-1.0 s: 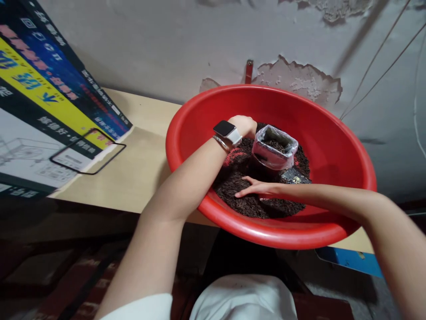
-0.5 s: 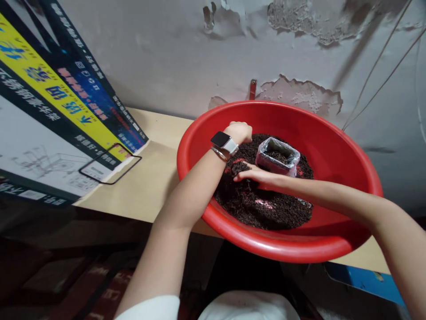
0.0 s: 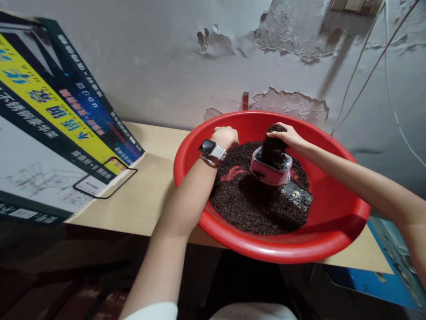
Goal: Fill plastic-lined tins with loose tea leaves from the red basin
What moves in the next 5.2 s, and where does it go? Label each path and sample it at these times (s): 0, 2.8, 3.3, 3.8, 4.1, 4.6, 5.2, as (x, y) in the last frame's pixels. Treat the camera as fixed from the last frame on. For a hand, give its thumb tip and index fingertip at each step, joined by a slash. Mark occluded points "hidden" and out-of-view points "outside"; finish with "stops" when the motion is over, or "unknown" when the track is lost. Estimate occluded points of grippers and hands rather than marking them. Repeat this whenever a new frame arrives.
dark rectangular tea tin: (270, 174) hidden hidden hidden (251, 134) (254, 150) (259, 174)
black tin lid with gold emblem: (292, 202) hidden hidden hidden hidden (283, 185) (284, 195)
clear plastic liner bag: (270, 167) hidden hidden hidden (250, 127) (254, 144) (260, 169)

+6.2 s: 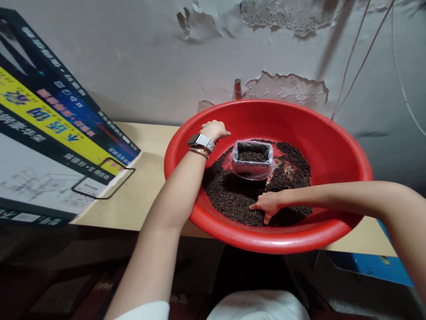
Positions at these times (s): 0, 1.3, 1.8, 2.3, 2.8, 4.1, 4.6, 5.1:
black tin lid with gold emblem: (273, 199) (273, 199) (273, 199) (273, 199) (273, 199) hidden hidden (267, 189)
left hand: (231, 135)/(223, 138) (228, 120)/(222, 117) (227, 122)/(222, 118) (227, 123)/(223, 120) (226, 121)/(220, 118) (232, 124)/(224, 121) (231, 126)/(224, 124) (231, 128)/(225, 126)
right hand: (266, 224)/(249, 210) (236, 216)/(207, 187) (250, 224)/(233, 197) unknown

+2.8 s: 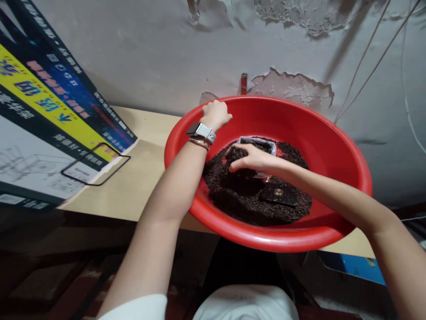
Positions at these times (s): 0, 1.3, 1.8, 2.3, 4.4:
black tin lid with gold emblem: (280, 194) hidden hidden (266, 189) (288, 160)
left hand: (231, 116)/(225, 113) (237, 120)/(229, 116) (235, 122)/(228, 120) stops

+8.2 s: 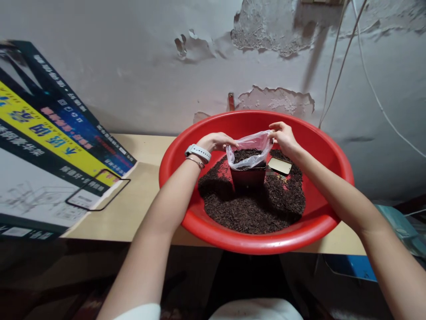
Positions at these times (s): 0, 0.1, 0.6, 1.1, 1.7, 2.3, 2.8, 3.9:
clear plastic liner bag: (249, 149) (251, 147) (255, 145) (254, 141) (253, 146) (251, 139) (253, 145) (251, 150)
left hand: (243, 144)/(236, 144) (239, 141)/(234, 139) (239, 145)/(230, 145) (231, 123)/(227, 128) (237, 135)/(232, 135) (224, 132)/(224, 129) (236, 139)/(240, 133) unknown
right hand: (271, 138)/(270, 127) (273, 135)/(273, 124) (276, 140)/(275, 133) (281, 121)/(280, 114) (275, 132)/(277, 127) (281, 127)/(278, 123) (257, 157)/(253, 150) (257, 144)/(254, 144)

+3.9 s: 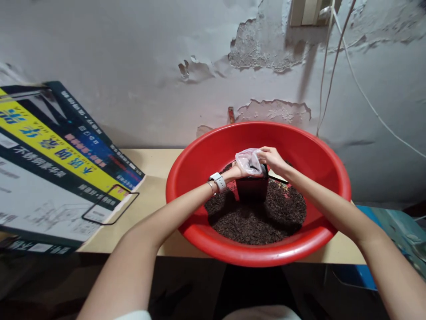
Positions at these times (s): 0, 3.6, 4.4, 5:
black tin lid with gold emblem: (278, 178) (253, 167) (254, 169) (260, 169)

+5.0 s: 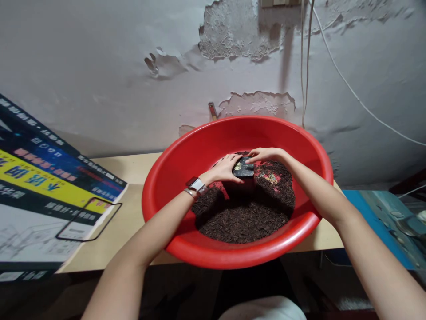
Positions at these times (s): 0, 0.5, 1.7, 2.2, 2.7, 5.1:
black tin lid with gold emblem: (243, 167) (240, 165) (239, 165) (240, 166) (227, 152) (233, 168)
left hand: (244, 184)/(244, 156) (243, 181)/(240, 157) (242, 180)/(241, 158) (243, 176)/(242, 157) (235, 159)/(234, 146) (220, 176)/(217, 185)

